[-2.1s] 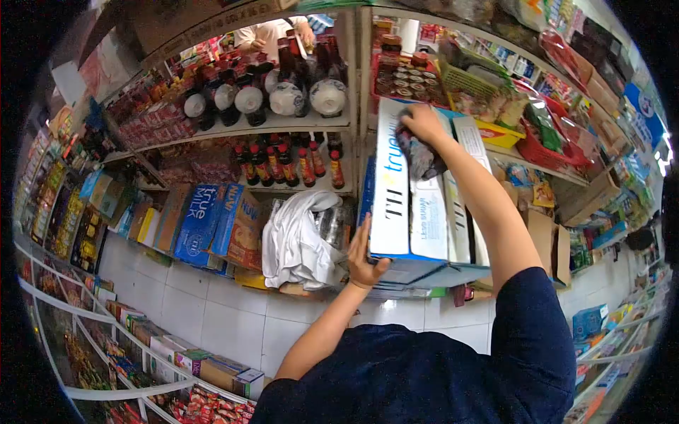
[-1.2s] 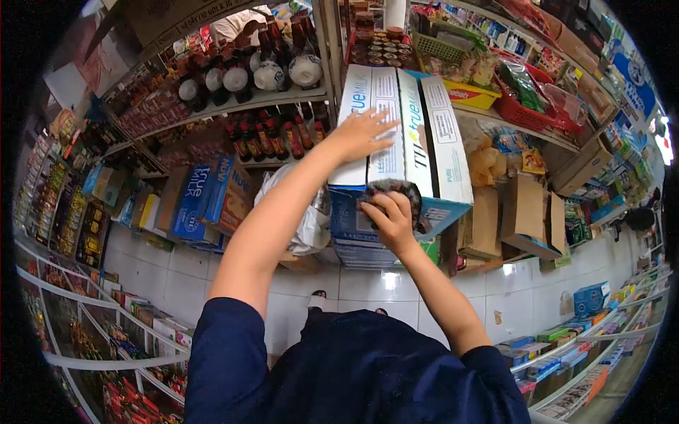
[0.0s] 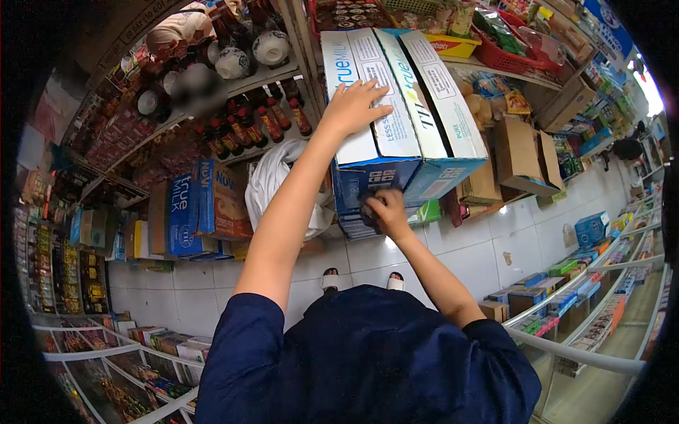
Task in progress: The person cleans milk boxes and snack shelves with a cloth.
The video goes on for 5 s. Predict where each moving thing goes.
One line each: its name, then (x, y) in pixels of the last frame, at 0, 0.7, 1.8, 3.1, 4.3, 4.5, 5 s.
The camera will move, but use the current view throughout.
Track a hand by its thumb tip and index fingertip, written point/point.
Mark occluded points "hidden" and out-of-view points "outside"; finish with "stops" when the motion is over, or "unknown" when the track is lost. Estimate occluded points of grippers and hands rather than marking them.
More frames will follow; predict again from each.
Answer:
dark patterned cleaning cloth: (371, 208) (387, 213) (453, 186) (461, 188) (460, 126) (454, 91) (455, 125)
left hand: (390, 111)/(385, 88) (389, 111)/(384, 88) (432, 146)/(428, 125) (463, 144)/(445, 127) (478, 145)/(458, 120) stops
right hand: (372, 210)/(368, 200) (385, 217)/(381, 210) (455, 184)/(459, 176) (463, 147)/(460, 137) (458, 115)/(453, 102) (452, 90)/(449, 75) (452, 111)/(447, 100)

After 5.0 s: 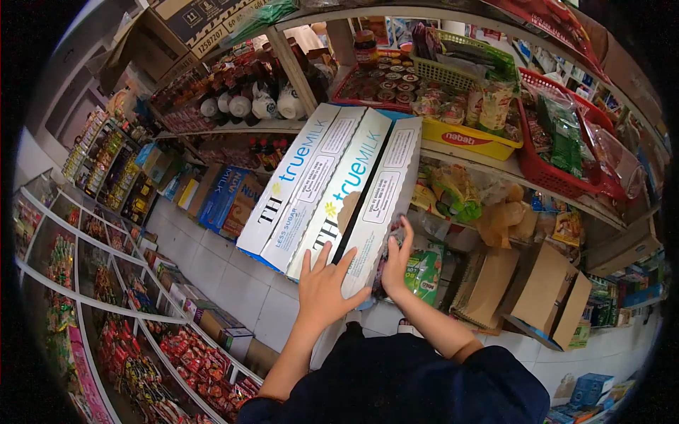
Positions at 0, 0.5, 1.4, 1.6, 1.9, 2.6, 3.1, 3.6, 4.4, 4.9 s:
dark patterned cleaning cloth: (388, 252) (407, 221) (417, 170) (423, 131) (417, 180) (379, 298) (396, 262) (276, 299) (274, 219) (273, 166)
left hand: (364, 289)/(353, 251) (365, 288)/(354, 250) (366, 289)/(358, 247) (366, 289)/(358, 246) (365, 290)/(359, 247) (364, 288)/(355, 249) (360, 289)/(348, 252) (291, 302)/(260, 278) (270, 225)/(271, 208) (267, 173)/(274, 155)
right hand: (391, 235)/(401, 218) (405, 214)/(410, 208) (414, 167)/(423, 158) (421, 130)/(428, 121) (417, 176)/(422, 172) (391, 262)/(384, 268) (411, 238)/(399, 237) (279, 335)/(257, 285) (234, 253)/(235, 227) (240, 249)/(244, 226)

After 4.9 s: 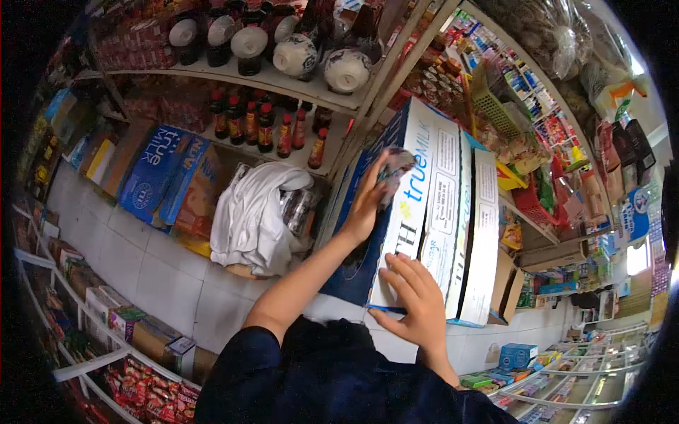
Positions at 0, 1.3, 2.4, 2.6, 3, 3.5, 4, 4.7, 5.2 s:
dark patterned cleaning cloth: (393, 173) hidden (310, 278) (319, 244) (334, 206) (284, 292) (355, 166) (309, 259) (320, 328)
left hand: (388, 183)/(381, 152) (362, 152)/(353, 155) (311, 265)/(310, 257) (319, 250)/(318, 239) (331, 213)/(328, 209) (291, 275)/(293, 279) (354, 169)/(356, 159) (309, 260)/(315, 247) (320, 323)/(326, 309)
right hand: (375, 307)/(386, 272) (375, 308)/(385, 276) (374, 308)/(387, 275) (374, 309)/(387, 275) (372, 314)/(387, 280) (371, 313)/(385, 279) (373, 306)/(388, 269) (391, 304)/(393, 274) (446, 359)/(437, 339)

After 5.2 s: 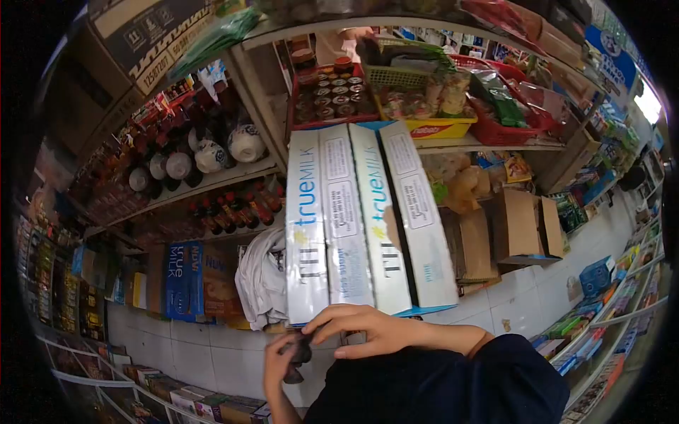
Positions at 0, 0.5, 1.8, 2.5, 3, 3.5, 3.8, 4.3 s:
dark patterned cleaning cloth: (298, 352) (492, 285) (398, 253) (386, 212) (397, 220) (398, 256) (407, 277) (402, 273)
left hand: (296, 348)/(299, 336) (498, 325)/(466, 272) (420, 317)/(406, 316) (432, 303)/(421, 301) (434, 311)/(423, 298) unknown
right hand: (340, 360)/(316, 343) (467, 313)/(490, 280) (397, 252)/(398, 237) (384, 209)/(383, 201) (392, 218)/(394, 207) (396, 263)/(398, 246) (413, 288)/(401, 268) (400, 281)/(404, 263)

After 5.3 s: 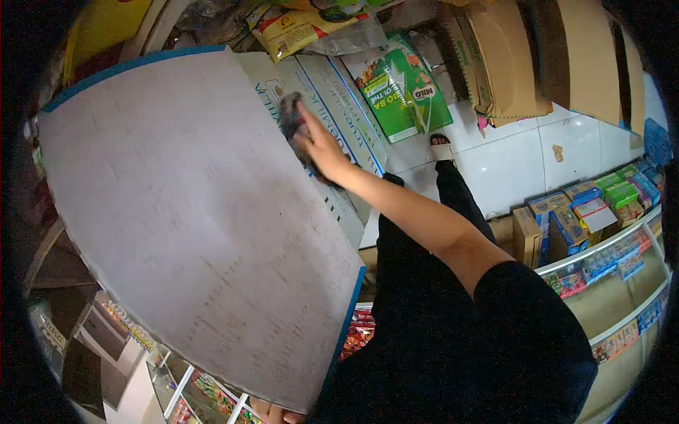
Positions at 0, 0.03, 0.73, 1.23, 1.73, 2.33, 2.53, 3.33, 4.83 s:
dark patterned cleaning cloth: (296, 126) (301, 125) (283, 90) (112, 136) (120, 230) (175, 307) (217, 152) (346, 300) (302, 326)
left hand: (300, 410)/(287, 387) (299, 411)/(286, 388) (291, 406)/(277, 382) (299, 417)/(283, 392) (296, 414)/(284, 389) (293, 413)/(284, 397) (289, 410)/(280, 396) (285, 416)/(278, 406) (219, 371)/(194, 353)
right hand: (295, 146)/(302, 109) (297, 141)/(305, 106) (276, 88)/(278, 62) (131, 139)/(103, 99) (147, 252)/(99, 199) (208, 330)/(158, 298) (231, 193)/(215, 140) (355, 313)/(329, 299) (324, 333)/(312, 330)

